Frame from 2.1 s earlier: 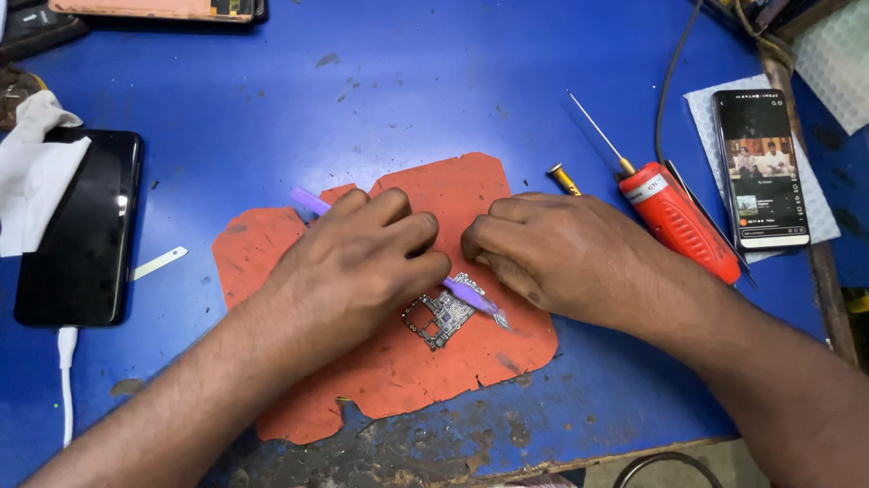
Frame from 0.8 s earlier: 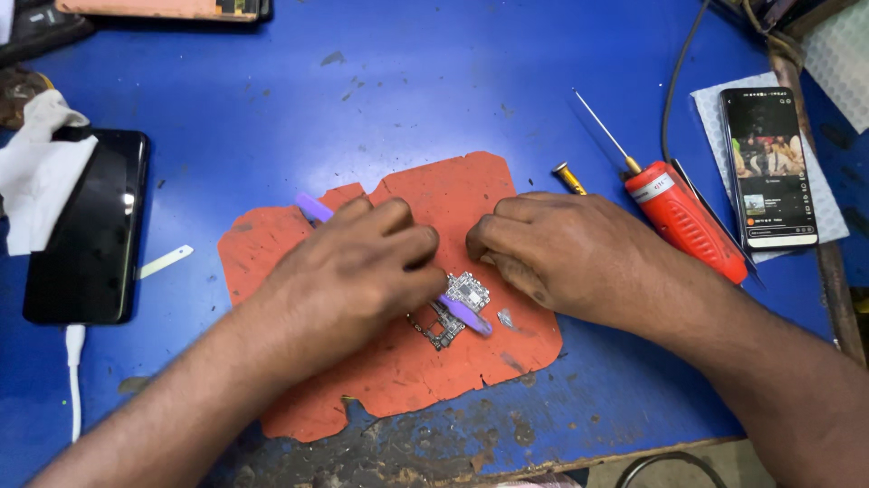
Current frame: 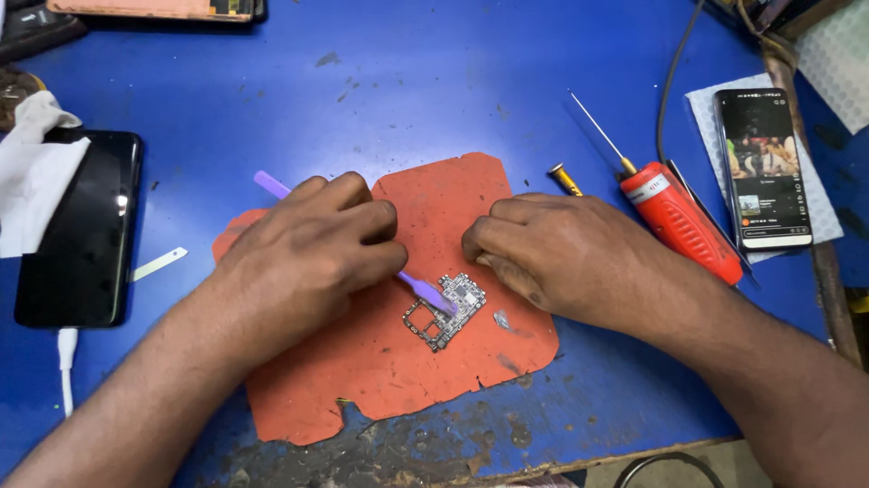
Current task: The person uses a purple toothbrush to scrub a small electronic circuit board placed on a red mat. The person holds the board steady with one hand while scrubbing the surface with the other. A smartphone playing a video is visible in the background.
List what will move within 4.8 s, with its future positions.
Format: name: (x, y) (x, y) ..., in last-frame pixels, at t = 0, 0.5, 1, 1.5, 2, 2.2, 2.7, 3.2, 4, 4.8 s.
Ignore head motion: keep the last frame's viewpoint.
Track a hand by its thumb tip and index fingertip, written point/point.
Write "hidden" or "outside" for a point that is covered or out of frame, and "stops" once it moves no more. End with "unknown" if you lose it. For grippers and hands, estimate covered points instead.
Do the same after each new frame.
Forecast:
purple toothbrush: (356, 244) (379, 267) (381, 265) (368, 240) (394, 254) (379, 238) (395, 234) (406, 247) (378, 242) (370, 252)
left hand: (365, 278)/(383, 267) (393, 307)/(408, 292) (396, 308)/(403, 297) (386, 267)/(391, 263) (414, 288)/(410, 285) (401, 272)/(405, 263) (412, 270)/(416, 261) (431, 285)/(435, 278) (401, 274)/(405, 265) (386, 284)/(398, 270)

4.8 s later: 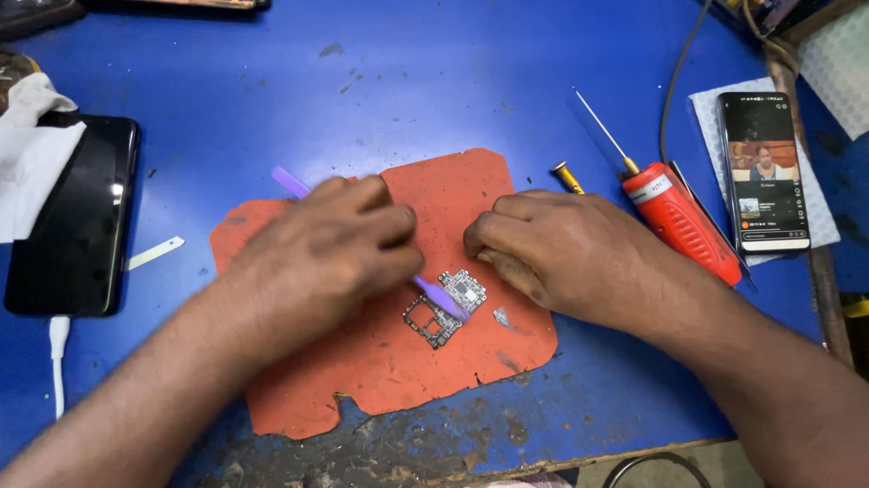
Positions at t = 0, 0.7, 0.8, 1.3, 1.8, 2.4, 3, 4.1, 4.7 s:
purple toothbrush: (371, 245) (368, 249) (383, 266) (364, 242) (375, 244) (388, 240) (394, 229) (384, 250) (363, 240)
left hand: (387, 277)/(399, 264) (382, 283)/(400, 268) (401, 307)/(399, 298) (378, 273)/(388, 266) (391, 277)/(400, 264) (407, 269)/(414, 263) (414, 261)/(426, 251) (406, 287)/(424, 275) (384, 268)/(394, 258)

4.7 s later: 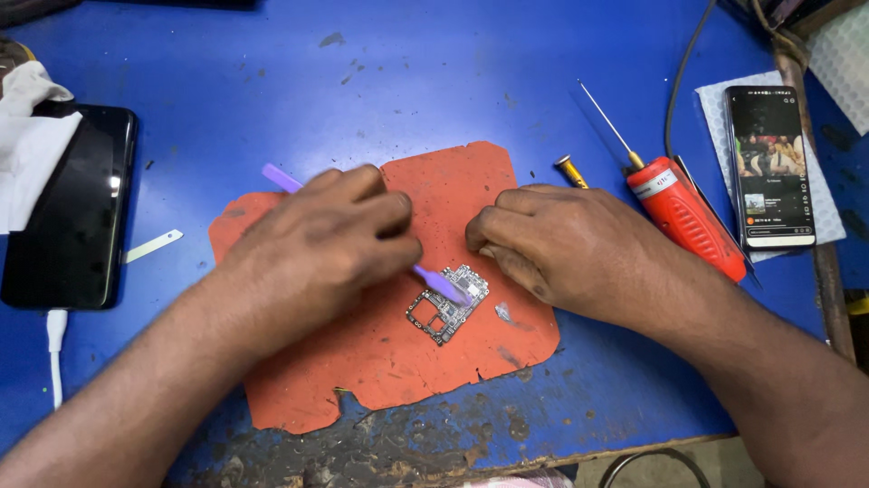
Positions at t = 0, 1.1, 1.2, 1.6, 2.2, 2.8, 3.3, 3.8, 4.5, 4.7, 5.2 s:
purple toothbrush: (365, 236) (382, 263) (365, 246) (373, 257) (371, 254) (362, 232) (385, 247) (375, 228) (400, 237) (381, 221) (397, 260)
left hand: (386, 264)/(396, 254) (401, 304)/(405, 293) (375, 274)/(394, 268) (394, 293)/(406, 282) (396, 290)/(406, 279) (378, 265)/(393, 255) (402, 284)/(412, 274) (396, 257)/(401, 250) (423, 279)/(435, 263) (399, 255)/(411, 244) (416, 301)/(420, 291)

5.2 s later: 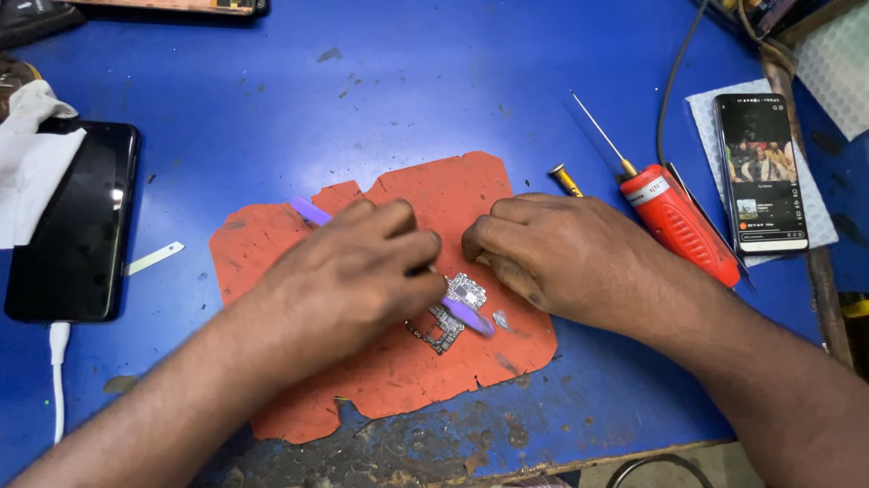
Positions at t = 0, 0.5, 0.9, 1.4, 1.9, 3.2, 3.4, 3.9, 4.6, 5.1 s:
purple toothbrush: (392, 267) (361, 242) (362, 250) (361, 252) (379, 268) (372, 257) (348, 235) (382, 262) (387, 254) (372, 235)
left hand: (411, 307)/(415, 297) (372, 276)/(388, 264) (379, 284)/(394, 267) (378, 283)/(393, 269) (399, 311)/(403, 301) (393, 292)/(407, 277) (358, 266)/(380, 257) (409, 296)/(399, 289) (404, 285)/(412, 278) (390, 264)/(397, 257)

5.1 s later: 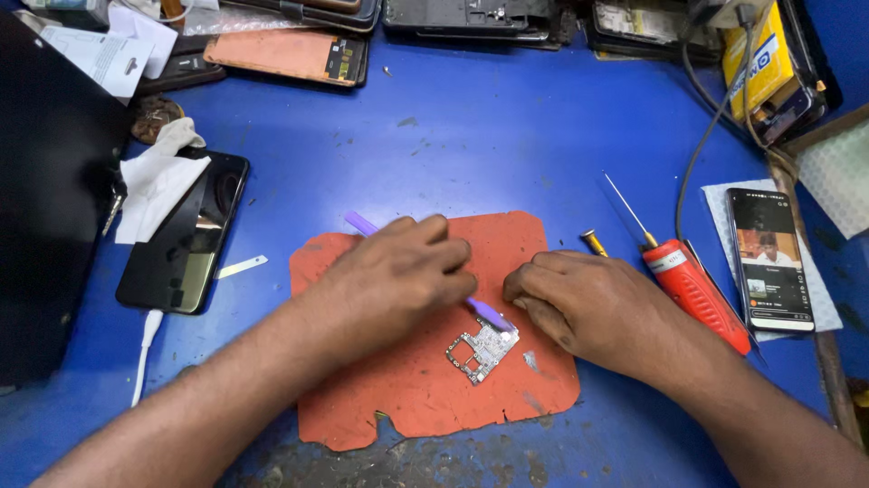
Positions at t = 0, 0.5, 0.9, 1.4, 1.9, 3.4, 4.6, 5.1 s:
purple toothbrush: (429, 272) (436, 268) (429, 267) (440, 298) (427, 294) (420, 286) (425, 279) (425, 294)
left hand: (442, 299)/(448, 294) (444, 289)/(454, 287) (439, 290)/(448, 288) (452, 332)/(448, 327) (432, 317)/(438, 315) (429, 311)/(430, 311) (435, 308)/(448, 300) (438, 323)/(444, 318)
right hand: (526, 307)/(516, 294) (525, 311)/(515, 298) (525, 309)/(515, 296) (525, 312)/(516, 296) (529, 321)/(518, 306) (514, 303)/(504, 296) (518, 283)/(511, 274) (529, 324)/(511, 315)

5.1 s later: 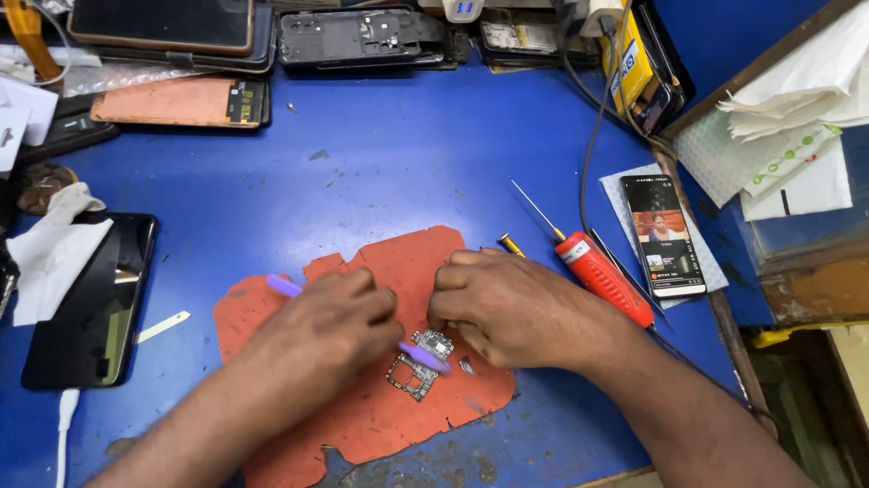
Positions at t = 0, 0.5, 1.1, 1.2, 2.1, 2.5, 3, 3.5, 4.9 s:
purple toothbrush: (358, 325) (344, 307) (358, 301) (372, 315) (382, 312) (319, 331) (367, 329) (352, 309) (353, 317)
left hand: (375, 352)/(381, 345) (351, 332)/(364, 324) (367, 328)/(378, 320) (393, 344)/(391, 336) (403, 344)/(406, 335) (329, 368)/(349, 353) (376, 355)/(389, 344) (364, 347)/(376, 336) (365, 349)/(371, 340)
right hand: (462, 336)/(444, 331) (459, 343)/(447, 336) (458, 338)/(455, 337) (457, 335)/(447, 333) (454, 328)/(448, 322) (427, 369)/(404, 351) (454, 342)/(430, 328) (455, 333)/(435, 323) (454, 329)/(436, 324)

